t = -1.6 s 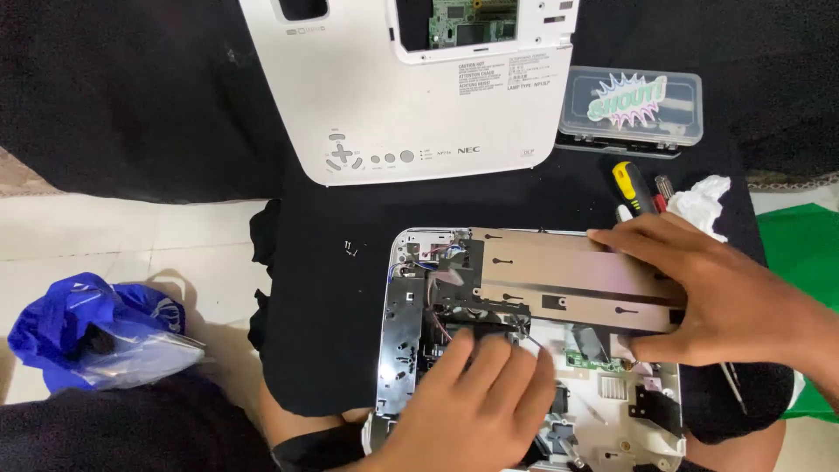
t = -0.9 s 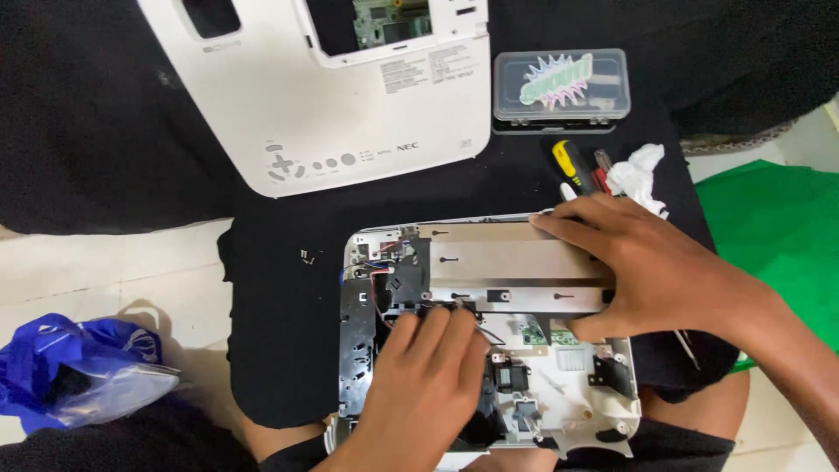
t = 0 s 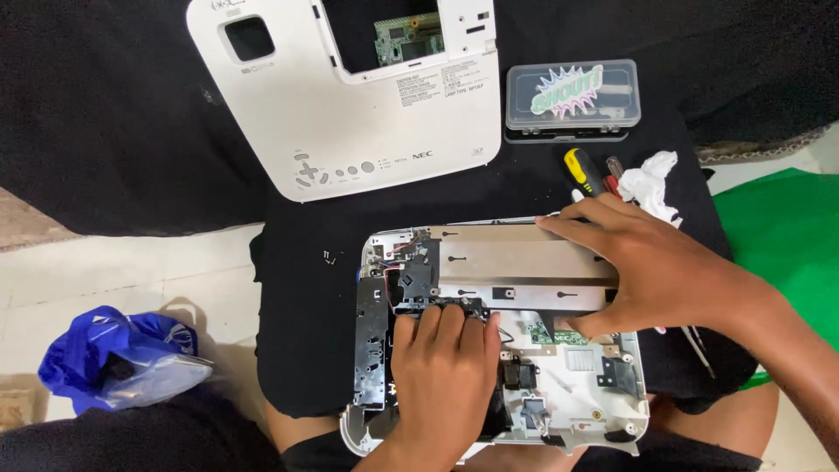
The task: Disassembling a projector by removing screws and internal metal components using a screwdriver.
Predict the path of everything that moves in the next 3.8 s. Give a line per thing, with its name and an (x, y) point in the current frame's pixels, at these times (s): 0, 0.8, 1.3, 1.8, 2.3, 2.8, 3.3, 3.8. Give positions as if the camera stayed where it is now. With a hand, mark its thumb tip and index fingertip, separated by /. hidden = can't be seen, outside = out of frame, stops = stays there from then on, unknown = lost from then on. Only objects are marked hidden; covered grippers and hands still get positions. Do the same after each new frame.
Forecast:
metal shield assembly: (516, 267) (525, 270) (550, 284) (563, 290) (540, 286) (515, 282) (501, 275) (506, 275)
red and white wire: (391, 282) (390, 323) (355, 315) (372, 304) stops
left hand: (500, 316)/(471, 349) (384, 294)/(390, 285) (331, 277)/(326, 318) (349, 225)/(366, 222) (348, 251)/(366, 232) (392, 297)/(394, 265) (391, 283)/(412, 262) (399, 287)/(415, 265)
right hand: (574, 329)/(539, 220) (580, 330)/(528, 241) (562, 318)/(523, 234) (559, 308)/(514, 236) unknown

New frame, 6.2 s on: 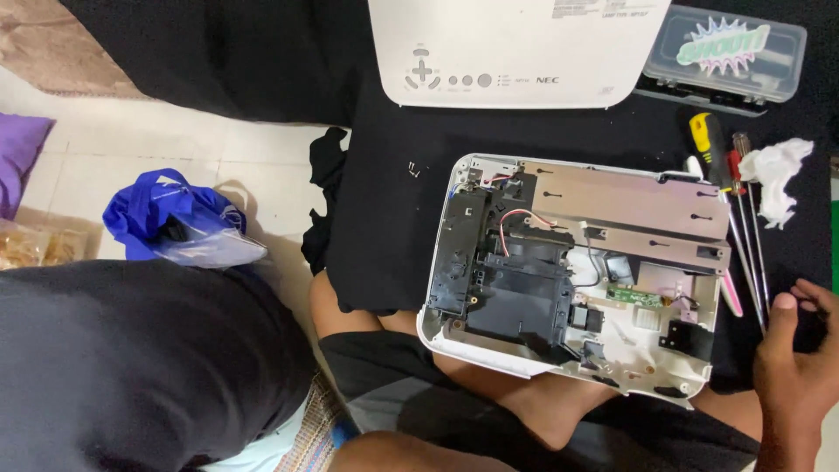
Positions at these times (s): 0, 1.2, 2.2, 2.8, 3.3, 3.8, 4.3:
yellow and black screwdriver: (728, 199) (728, 199) (728, 199) outside outside outside outside
small silver screw: hidden (411, 171) (427, 216) (531, 285) (630, 325) (620, 324) (614, 326)
right hand: (790, 299)/(798, 288) (776, 295)/(792, 284) (727, 151)/(729, 147) outside outside outside outside

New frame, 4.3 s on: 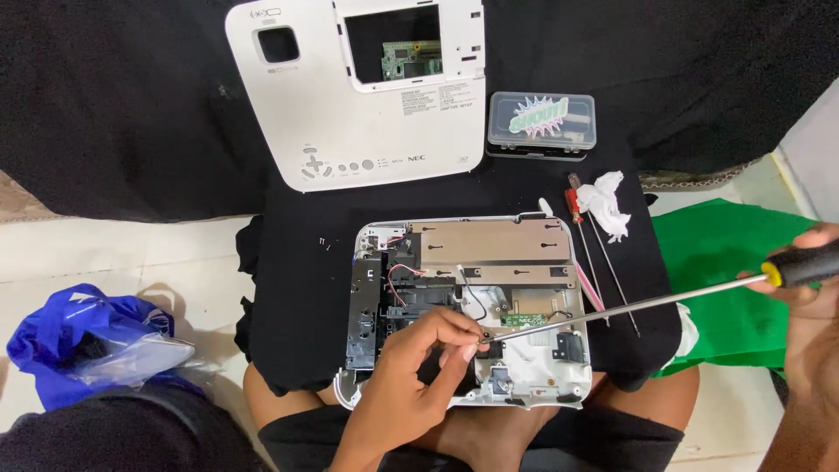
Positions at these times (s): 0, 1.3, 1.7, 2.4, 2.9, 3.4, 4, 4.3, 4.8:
yellow and black screwdriver: (711, 288) (714, 312) (708, 314) (703, 314) (692, 351) (693, 336) (692, 333) (730, 322) (704, 287)
left hand: (468, 346)/(469, 352) (486, 344)/(492, 309) (488, 350)/(492, 312) (485, 347)/(491, 312) (481, 340)/(490, 316) (487, 341)/(493, 319) (483, 337)/(494, 316) (486, 336)/(493, 316) (469, 342)/(465, 342)
right hand: (785, 267)/(799, 239) (822, 300)/(807, 277) (818, 294)/(794, 281) (792, 303)/(788, 280) (822, 358)/(761, 324) (827, 336)/(764, 306) (821, 340)/(764, 303) (825, 316)/(781, 289) (662, 200)/(677, 191)

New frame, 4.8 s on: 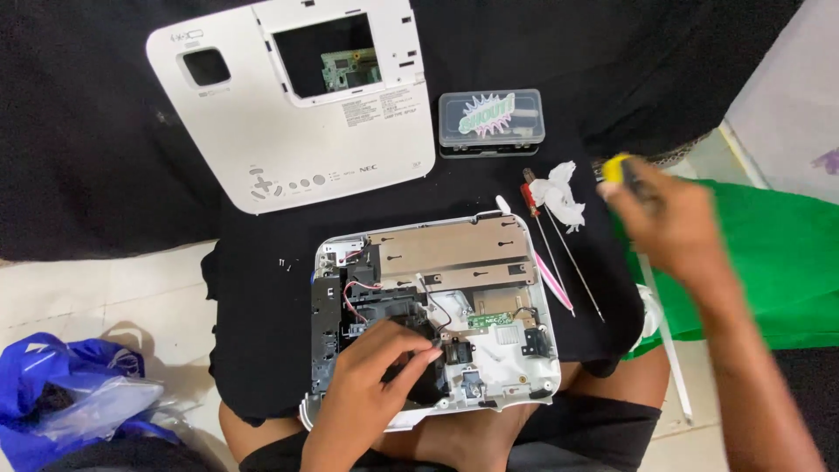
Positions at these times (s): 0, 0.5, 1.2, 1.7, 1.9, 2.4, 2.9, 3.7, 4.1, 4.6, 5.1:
yellow and black screwdriver: (649, 278) (601, 265) (621, 337) (610, 299) (606, 284) (596, 249) stops
red-handled screwdriver: (543, 239) (543, 239) (543, 239) (543, 239) (543, 239) (543, 239) (543, 239) (679, 235) (598, 317) (597, 316) (592, 322)
clear-handled screwdriver: (564, 241) (564, 241) (564, 241) (559, 240) (558, 239) (595, 217) (563, 230) stops
left hand: (434, 354)/(430, 355) (390, 352)/(406, 341) (386, 346)/(397, 329) (385, 345)/(396, 344) (385, 346)/(395, 345) (387, 346)/(396, 345) (394, 355)/(401, 355) (408, 358)/(418, 358) (431, 377)/(433, 375) (424, 379)/(433, 374) (425, 372)/(433, 360)
right hand: (613, 189)/(627, 179) (568, 187)/(583, 173) (541, 185)/(546, 167) (524, 185)/(537, 188) (529, 182)/(538, 194) (606, 144)/(600, 133) (544, 189)/(548, 169) (732, 194)/(719, 183) (663, 293)/(671, 268) (661, 292)/(665, 269) (637, 309)/(656, 279)

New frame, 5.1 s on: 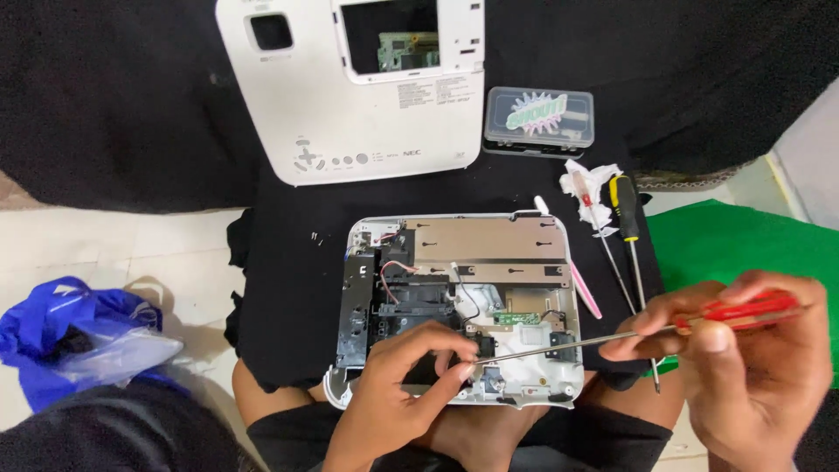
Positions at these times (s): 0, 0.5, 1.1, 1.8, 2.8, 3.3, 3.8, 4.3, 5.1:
red-handled screwdriver: (645, 333) (653, 322) (674, 307) (719, 289) (665, 262) (633, 259) (600, 221) (618, 219) (621, 225)
small silver screw: (473, 363) (493, 342) (550, 314) (582, 279) hidden hidden hidden hidden hidden
left hand: (468, 362)/(476, 352) (488, 351)/(502, 320) (441, 327)/(451, 306) (538, 278)/(554, 263) (544, 285)/(537, 279) (558, 287)/(547, 269) (572, 260)/(560, 267) (584, 264)/(586, 266) (578, 264)/(582, 269)
right hand: (710, 324)/(729, 296) (719, 312)/(733, 290) (718, 299)/(741, 286) (772, 284)/(808, 281) (700, 253)/(719, 241) (650, 254)/(668, 235) (593, 231)/(610, 213) (628, 227)/(605, 197) (628, 236)/(606, 199)

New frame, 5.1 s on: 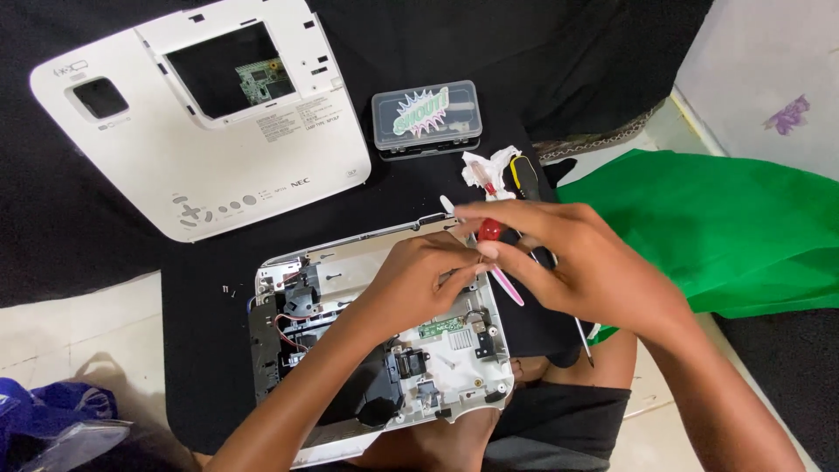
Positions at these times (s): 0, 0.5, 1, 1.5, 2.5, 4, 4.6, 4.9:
red-handled screwdriver: (488, 235) (492, 244) (493, 246) hidden hidden hidden (575, 202) (613, 171)
left hand: (478, 271)/(484, 274) (469, 270)/(463, 287) (473, 264)/(474, 221) (523, 261)/(492, 280) (489, 251)/(472, 269) (518, 237)/(489, 249) (337, 294)/(326, 281) (174, 350)/(176, 346)
right hand: (482, 252)/(461, 215) (478, 261)/(466, 224) (463, 259)/(518, 264) (494, 273)/(529, 287) (482, 280)/(498, 286) (512, 252)/(546, 278) (567, 207)/(570, 225) (605, 140)/(601, 121)

